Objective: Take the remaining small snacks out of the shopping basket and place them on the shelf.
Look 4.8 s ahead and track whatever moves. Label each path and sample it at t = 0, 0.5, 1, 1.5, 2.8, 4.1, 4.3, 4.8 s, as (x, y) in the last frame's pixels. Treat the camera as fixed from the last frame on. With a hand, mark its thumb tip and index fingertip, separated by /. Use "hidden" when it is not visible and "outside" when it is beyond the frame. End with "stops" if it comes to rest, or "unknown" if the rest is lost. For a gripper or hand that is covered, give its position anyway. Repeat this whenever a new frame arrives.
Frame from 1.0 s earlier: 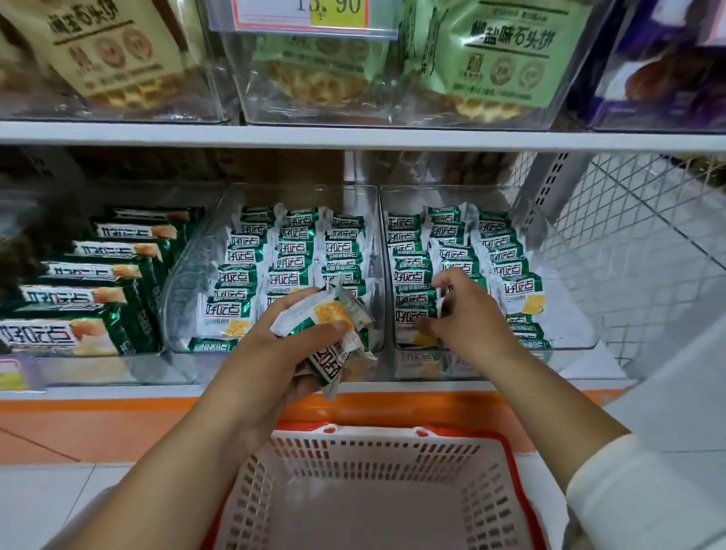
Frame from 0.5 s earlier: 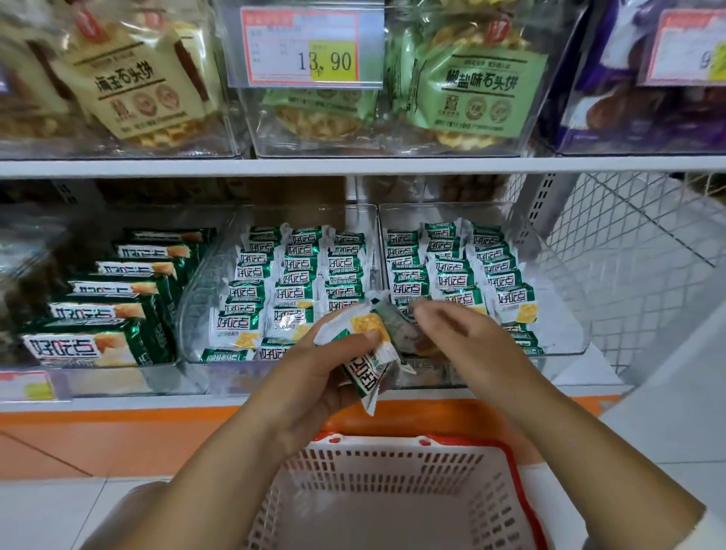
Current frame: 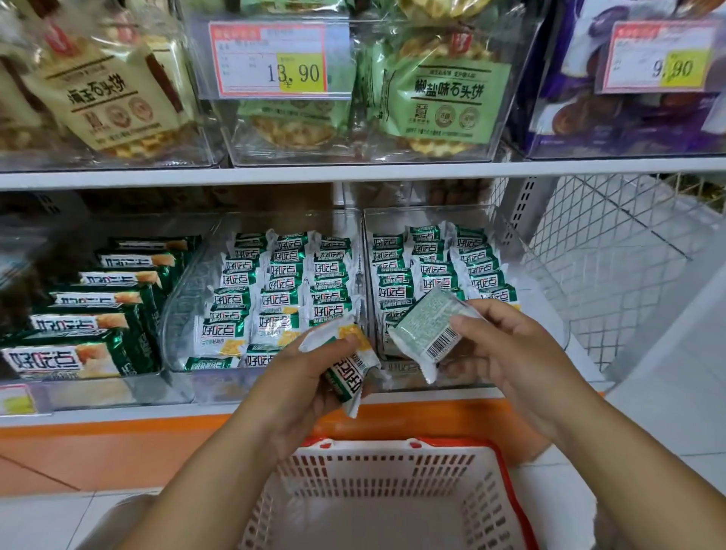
small green-and-white cracker packet: (343, 356) (323, 355) (338, 359) (336, 349) (406, 357) (502, 323) (501, 329) (495, 329)
small green-and-white cracker packet: (431, 329) (388, 343) (392, 348) (454, 295) (448, 327) stops
left hand: (358, 343)/(360, 332) (357, 345)/(355, 336) (376, 356)/(365, 321) (357, 347)/(350, 318) (396, 356)/(405, 341) (378, 338)/(362, 288) stops
right hand: (451, 322)/(441, 314) (383, 394)/(373, 324) (403, 339)/(388, 365) (460, 291)/(463, 273) (410, 345)/(406, 331) (515, 315)/(498, 300) (510, 320)/(493, 305) (486, 318)/(488, 286)

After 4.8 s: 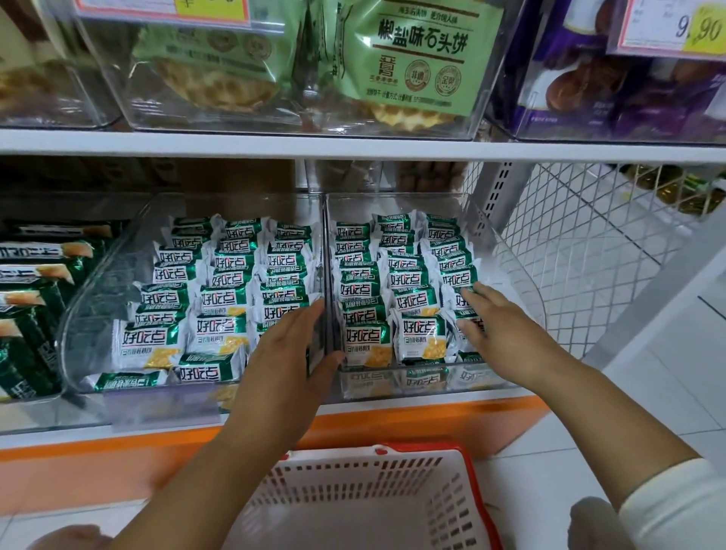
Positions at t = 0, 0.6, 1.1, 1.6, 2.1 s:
small green-and-white cracker packet: (467, 331) (477, 327) (485, 324) stops
left hand: (338, 345)/(319, 288) (338, 344)/(322, 286) (340, 344)/(321, 287) (340, 345)/(321, 285) (315, 362)/(311, 301)
right hand: (458, 319)/(461, 283) (407, 340)/(409, 279) (381, 318)/(383, 268) (351, 314)/(356, 273) (364, 283)/(374, 237)

